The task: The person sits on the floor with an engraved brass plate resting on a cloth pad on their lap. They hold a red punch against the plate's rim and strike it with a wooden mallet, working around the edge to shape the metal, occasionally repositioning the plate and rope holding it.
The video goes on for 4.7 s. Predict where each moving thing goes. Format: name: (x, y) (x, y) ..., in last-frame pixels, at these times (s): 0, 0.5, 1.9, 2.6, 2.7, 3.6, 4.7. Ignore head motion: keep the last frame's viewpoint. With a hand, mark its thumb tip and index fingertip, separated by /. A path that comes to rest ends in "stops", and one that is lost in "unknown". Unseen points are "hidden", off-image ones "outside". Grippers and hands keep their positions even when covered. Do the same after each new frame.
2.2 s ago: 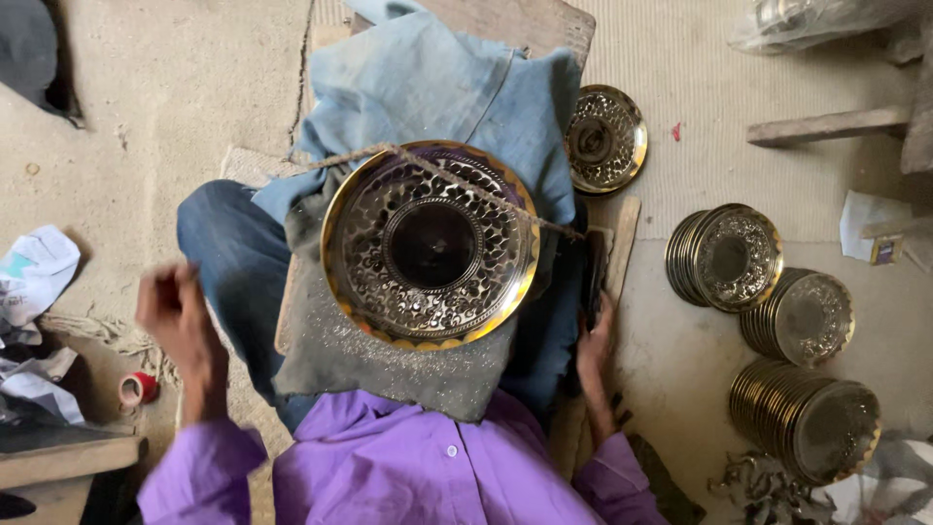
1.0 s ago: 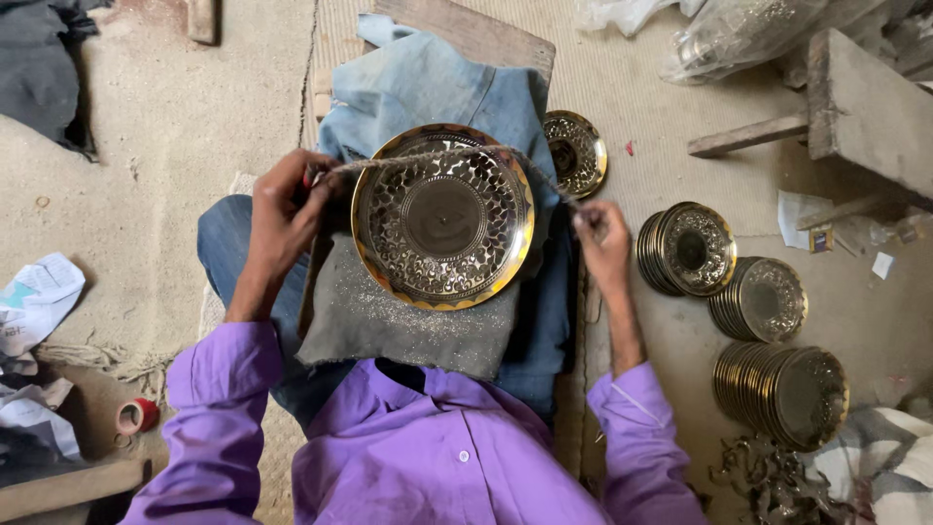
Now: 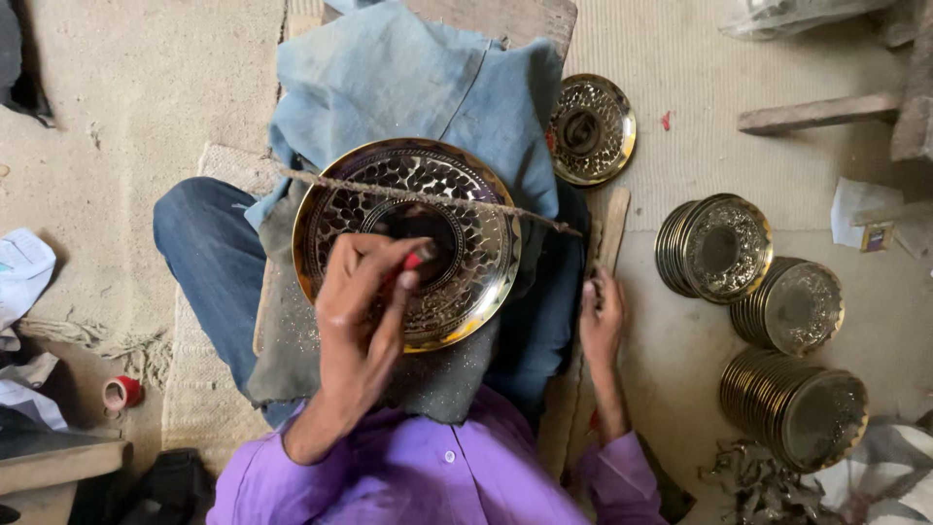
twisted rope: (426, 198) (452, 187) (424, 202) stops
red metal punch: (415, 258) (338, 151) (399, 267) (445, 271) (446, 271) (443, 282) (448, 278)
dark wooden mallet: (592, 255) hidden (582, 257) (705, 202) (674, 194) (489, 226) (504, 195)
left hand: (413, 274)/(416, 244) (346, 153)/(338, 138) (387, 272)/(400, 233) (464, 289)/(434, 249) (465, 287)/(435, 246) (454, 296)/(429, 269) (463, 293)/(442, 262)
right hand: (582, 269)/(593, 241) (592, 201)/(588, 179) (575, 270)/(589, 234) (649, 300)/(649, 256) (629, 295)/(644, 251) (594, 245)/(498, 205) (622, 242)/(540, 167)

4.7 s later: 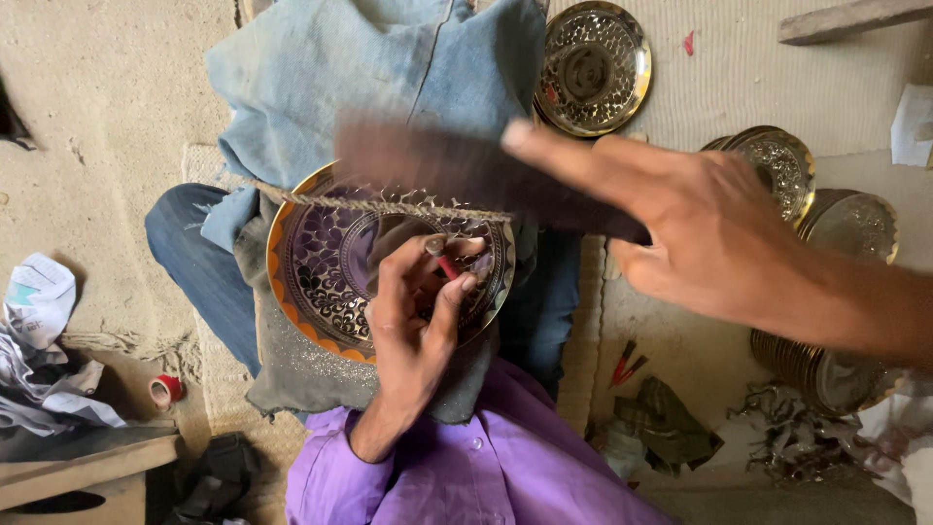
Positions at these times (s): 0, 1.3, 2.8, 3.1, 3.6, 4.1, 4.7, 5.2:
red metal punch: (446, 265) (453, 271) (459, 268) (461, 270) (465, 269) (467, 271) (465, 268) (471, 279)
dark wooden mallet: (493, 178) (512, 223) (543, 188) (535, 222) (550, 211) (553, 213) (571, 173) (548, 232)
left hand: (463, 279)/(438, 250) (463, 283)/(447, 249) (467, 287)/(460, 246) (470, 285)/(463, 244) (472, 289)/(463, 254) (471, 289)/(465, 251) (469, 283)/(465, 247) (470, 297)/(474, 258)
right hand: (630, 213)/(529, 143) (637, 207)/(531, 194) (618, 255)/(589, 165) (654, 250)/(579, 195) (655, 256)/(585, 196) (653, 263)/(593, 187) (638, 241)/(610, 176) (638, 271)/(584, 204)

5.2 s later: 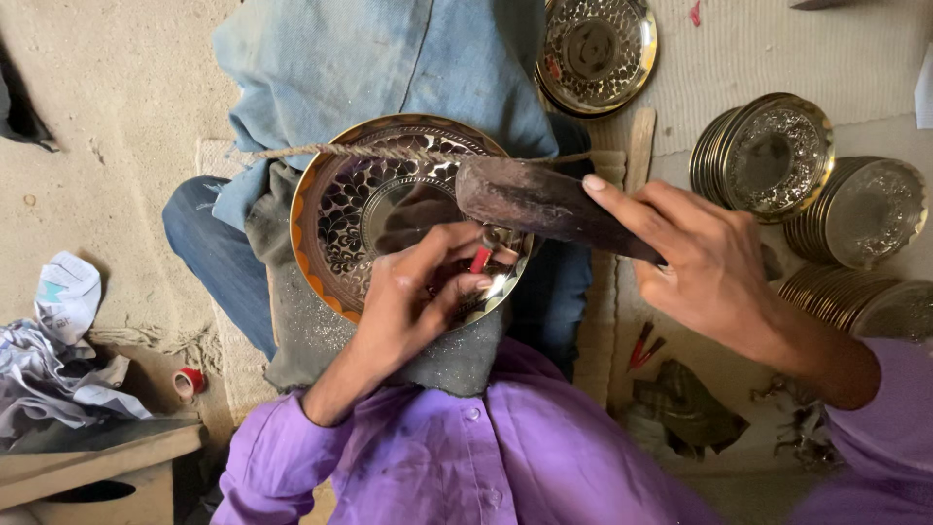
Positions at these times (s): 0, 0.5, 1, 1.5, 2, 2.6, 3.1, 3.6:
red metal punch: (481, 257) (478, 256) (481, 253) (483, 253) (484, 255) (446, 219) (521, 251) (526, 248)
dark wooden mallet: (557, 209) (551, 223) (599, 171) (582, 205) (575, 227) (612, 208) (688, 241) (725, 234)
left hand: (480, 276)/(483, 235) (481, 274)/(478, 229) (482, 277)/(481, 229) (483, 275)/(480, 230) (482, 277)/(484, 226) (463, 250)/(455, 200) (516, 275)/(543, 227) (522, 279)/(551, 232)
right hand: (650, 245)/(592, 176) (652, 251)/(581, 191) (638, 255)/(640, 148) (656, 248)/(617, 169) (681, 258)/(604, 189) (607, 268)/(653, 185) (606, 297)/(636, 279) (660, 286)/(725, 237)

